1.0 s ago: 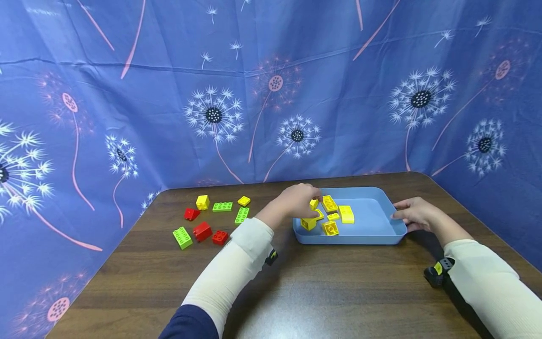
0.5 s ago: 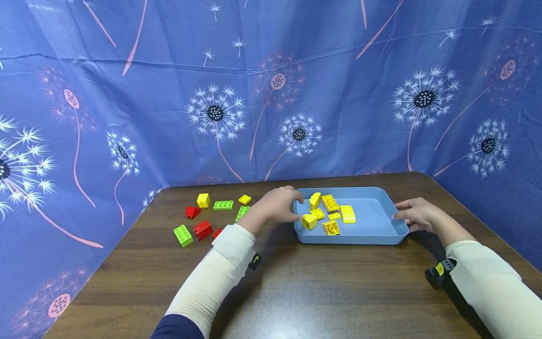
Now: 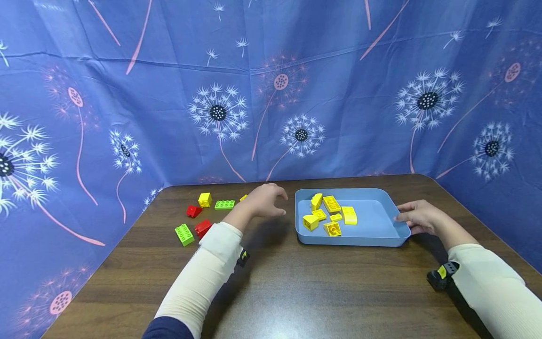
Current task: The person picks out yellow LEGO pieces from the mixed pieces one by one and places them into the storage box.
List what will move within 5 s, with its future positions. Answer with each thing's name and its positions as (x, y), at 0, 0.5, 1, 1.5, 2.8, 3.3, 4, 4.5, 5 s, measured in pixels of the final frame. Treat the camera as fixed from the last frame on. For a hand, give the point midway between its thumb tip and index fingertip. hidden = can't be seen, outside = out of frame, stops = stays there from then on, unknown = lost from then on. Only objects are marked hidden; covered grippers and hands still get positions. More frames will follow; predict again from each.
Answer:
flat yellow square LEGO plate: (243, 198) (243, 198) (243, 198) (243, 198) hidden (275, 189) (295, 188) (316, 195) (345, 197)
left hand: (290, 207) (279, 197) (271, 193) (262, 195) (261, 200) (280, 191) (305, 193) (327, 201) (356, 204)

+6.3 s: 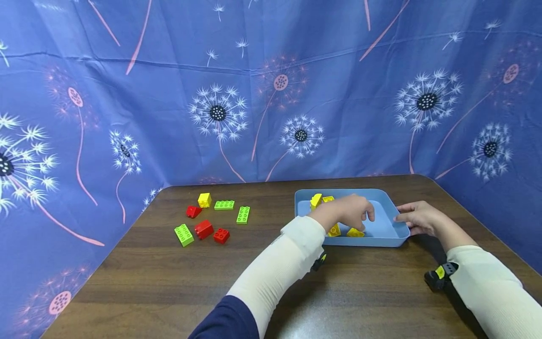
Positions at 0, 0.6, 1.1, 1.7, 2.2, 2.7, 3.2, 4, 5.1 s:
left hand: (376, 228) (366, 228) (334, 224) (310, 226) (293, 225) (274, 219) (257, 210) (231, 190) (216, 203)

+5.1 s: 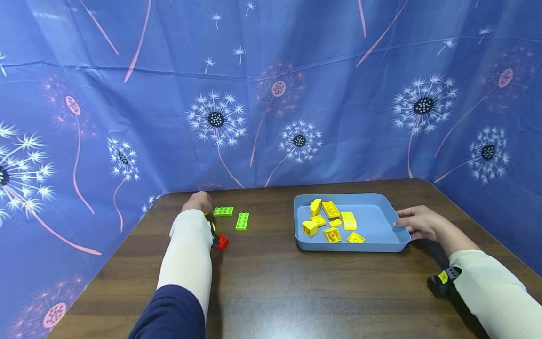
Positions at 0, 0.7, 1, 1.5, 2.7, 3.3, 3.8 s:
tall yellow LEGO brick: hidden (207, 206) (218, 199) (250, 192) (311, 192) (336, 195) hidden
left hand: (214, 209) (210, 205) (221, 199) (255, 192) (319, 194) (344, 197) unknown

